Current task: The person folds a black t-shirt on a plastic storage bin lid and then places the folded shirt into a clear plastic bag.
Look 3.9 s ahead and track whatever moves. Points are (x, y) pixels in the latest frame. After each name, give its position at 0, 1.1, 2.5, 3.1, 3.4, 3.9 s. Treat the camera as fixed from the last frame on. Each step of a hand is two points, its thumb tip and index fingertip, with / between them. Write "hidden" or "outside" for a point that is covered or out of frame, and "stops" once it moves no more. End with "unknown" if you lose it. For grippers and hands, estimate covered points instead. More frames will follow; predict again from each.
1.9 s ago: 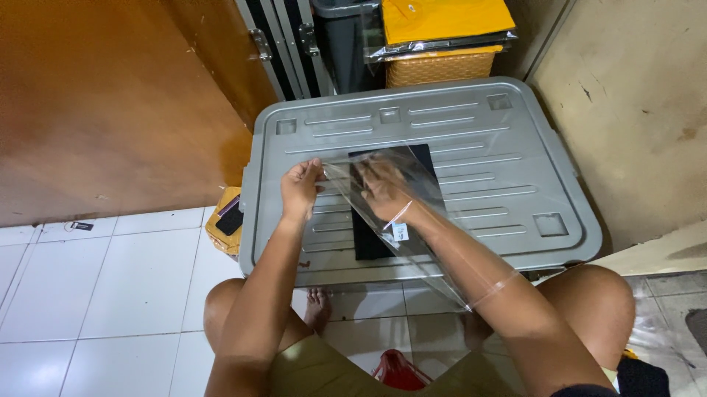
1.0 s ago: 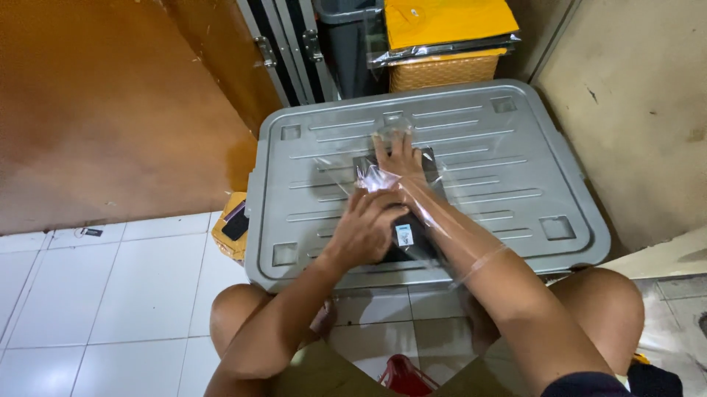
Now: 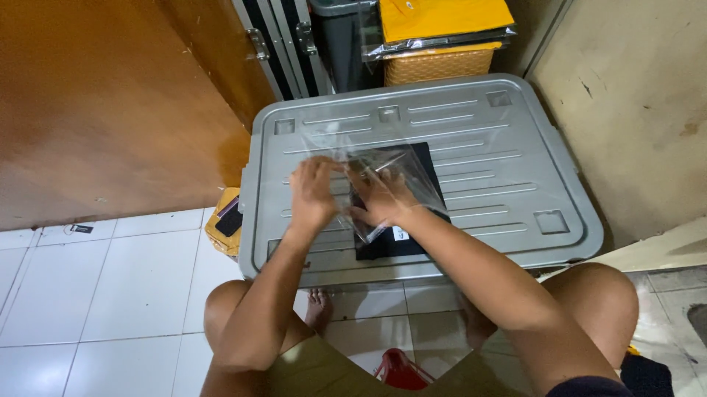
black t-shirt: (398, 202) (398, 202) (446, 192) (442, 191) stops
clear plastic bag: (370, 176) (352, 142) stops
left hand: (359, 199)/(341, 173) (352, 180)/(361, 174) (334, 185)/(352, 160) (341, 187)/(355, 163) stops
right hand: (345, 210)/(347, 167) (417, 201)/(416, 195) (469, 191)/(453, 172) (410, 212)/(442, 174) (418, 203)/(426, 186) (410, 188)/(430, 176)

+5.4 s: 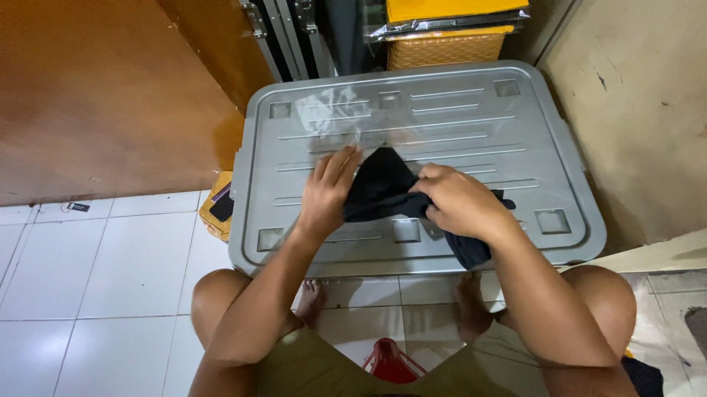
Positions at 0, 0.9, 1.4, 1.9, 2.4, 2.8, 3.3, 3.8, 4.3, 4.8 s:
black t-shirt: (418, 202) (411, 184) (409, 178) (393, 175) (395, 174) (389, 183) (397, 184) (392, 178) stops
clear plastic bag: (348, 130) (389, 133) (383, 138) (374, 147) (378, 146) (369, 151) (371, 159) (367, 153) (373, 156) (367, 154)
left hand: (341, 171)/(358, 153) (368, 190)/(386, 168) (374, 198)/(395, 179) (381, 203)/(405, 186) (379, 187)/(357, 191) (381, 199)/(381, 201) (388, 222)/(388, 228) (354, 186)/(362, 187) (353, 190)/(357, 190) (358, 185)/(360, 184)
right hand: (431, 211)/(419, 195) (417, 191)/(419, 181) (411, 178)/(411, 162) (391, 174)/(391, 147) (398, 174)/(400, 143) (391, 171)/(392, 151) (381, 175)/(390, 157) (374, 177)/(383, 145) (415, 171)/(402, 149) (424, 186)/(408, 166)

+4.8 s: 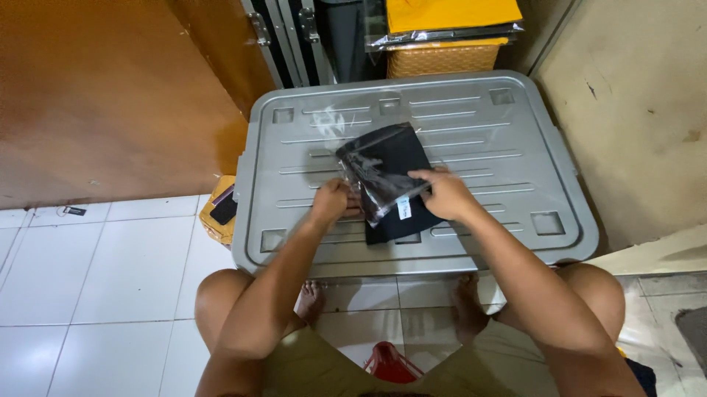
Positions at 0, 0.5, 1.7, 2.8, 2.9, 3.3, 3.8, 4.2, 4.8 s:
black t-shirt: (391, 181) (388, 176) (394, 185) (394, 177) (393, 177) (394, 177) (394, 176) (393, 176) (386, 165)
clear plastic bag: (370, 158) (375, 152) (387, 155) stops
left hand: (361, 188)/(363, 187) (343, 180)/(351, 183) (379, 204)/(375, 198) (371, 201)/(372, 197) (373, 206)/(375, 204) (351, 219)/(340, 198) (357, 216)/(353, 207) (355, 207)/(349, 205) (347, 205)/(344, 205)
right hand: (425, 190)/(410, 170) (426, 168)/(455, 167) (425, 188)/(430, 197) (372, 195)/(363, 164) (363, 176)/(353, 156) (369, 194)/(373, 158) (381, 183)/(397, 178) (379, 178)/(395, 171) (367, 163)/(386, 155)

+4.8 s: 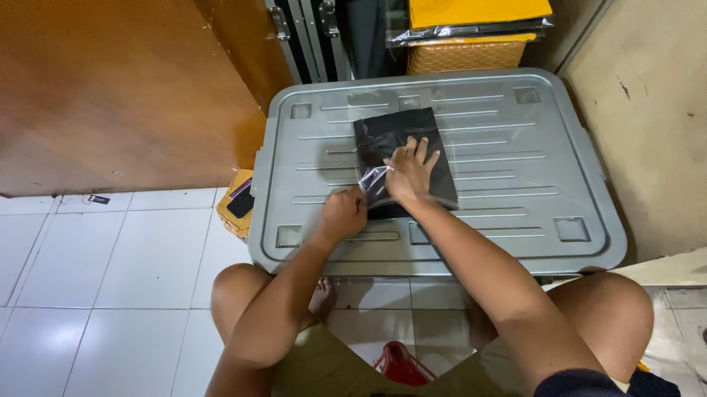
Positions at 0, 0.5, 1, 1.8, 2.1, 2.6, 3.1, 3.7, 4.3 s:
left hand: (363, 202)/(360, 202) (362, 202)/(360, 204) (363, 202)/(359, 204) (389, 195)/(379, 183) (390, 201)/(377, 181) (390, 199)/(378, 179) (379, 190)/(375, 180) (373, 191)/(374, 184) (381, 204)/(377, 196)
right hand: (385, 160)/(404, 152) (384, 156)/(397, 143) (418, 176)/(421, 164) (435, 199)/(433, 186) (444, 194)/(443, 196) (447, 192)/(449, 178) (453, 186)/(453, 192) (450, 186)/(450, 187) (447, 202)/(453, 203)

